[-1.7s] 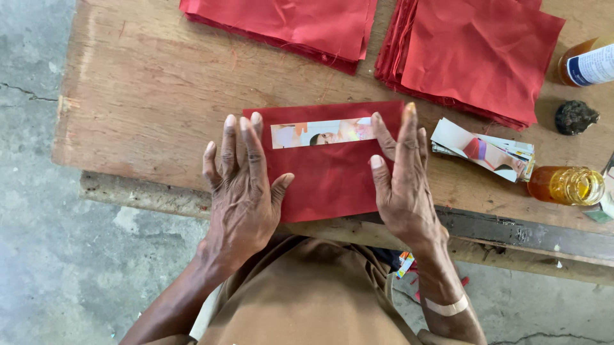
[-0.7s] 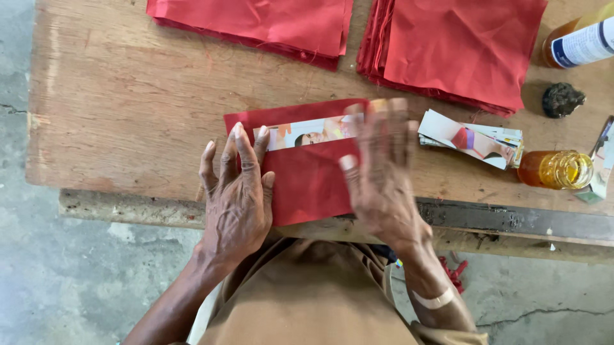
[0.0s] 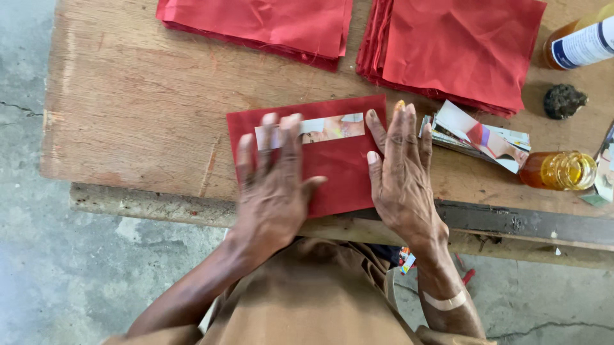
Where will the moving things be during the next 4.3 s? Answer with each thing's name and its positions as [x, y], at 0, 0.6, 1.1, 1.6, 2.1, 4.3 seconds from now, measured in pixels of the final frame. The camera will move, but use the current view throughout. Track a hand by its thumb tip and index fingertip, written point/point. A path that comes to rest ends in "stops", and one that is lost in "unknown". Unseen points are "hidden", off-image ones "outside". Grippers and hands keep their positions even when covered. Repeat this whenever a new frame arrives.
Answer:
red fabric piece with a glued paper strip: [310, 158] [310, 158] [323, 163] [317, 182] [285, 136] outside
left hand: [323, 176]/[291, 122] [263, 166]/[234, 122] [272, 138]/[229, 90] [298, 160]/[236, 67] [226, 116]/[131, 45] outside
right hand: [373, 153]/[388, 109] [370, 155]/[406, 107] [413, 180]/[469, 121] [299, 161]/[291, 39] [359, 139]/[397, 19] outside

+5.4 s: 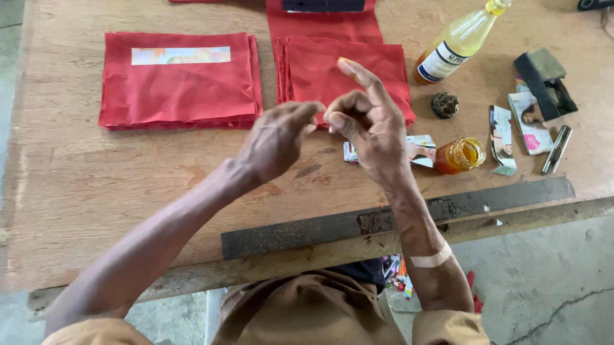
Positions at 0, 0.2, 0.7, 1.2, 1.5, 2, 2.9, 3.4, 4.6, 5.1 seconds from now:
printed paper strip with purple and red picture: [414, 150] [414, 150] [400, 138] [386, 126] [396, 121] [412, 107] [417, 208] [416, 215] [420, 211] [415, 210]
left hand: [303, 123]/[322, 110] [348, 140]/[363, 123] [361, 138]/[384, 120] [356, 127]/[382, 113] [350, 116]/[379, 103] [375, 105]/[383, 88] [384, 209]/[391, 204] [381, 214]/[388, 210] [363, 230]/[373, 193] [349, 177]/[345, 179]
right hand: [335, 114]/[349, 62] [385, 110]/[396, 73] [383, 135]/[410, 78] [391, 127]/[417, 72] [407, 120]/[432, 75] [439, 116]/[463, 87] [505, 175]/[548, 147] [468, 194]/[517, 159] [444, 212]/[458, 176] [422, 208]/[429, 169]

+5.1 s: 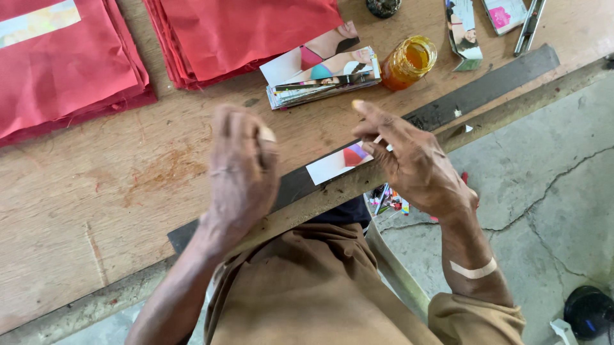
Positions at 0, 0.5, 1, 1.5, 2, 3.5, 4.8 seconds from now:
left hand: [270, 133]/[267, 137] [293, 174]/[285, 172] [310, 162]/[304, 136] [299, 155]/[308, 142] [275, 136]/[268, 150] [269, 148]/[263, 135] [258, 139]/[225, 167]
right hand: [365, 148]/[359, 97] [336, 155]/[336, 98] [316, 144]/[333, 80] [336, 135]/[362, 64] [346, 135]/[349, 94] [345, 122]/[346, 83] [435, 78]/[440, 51]

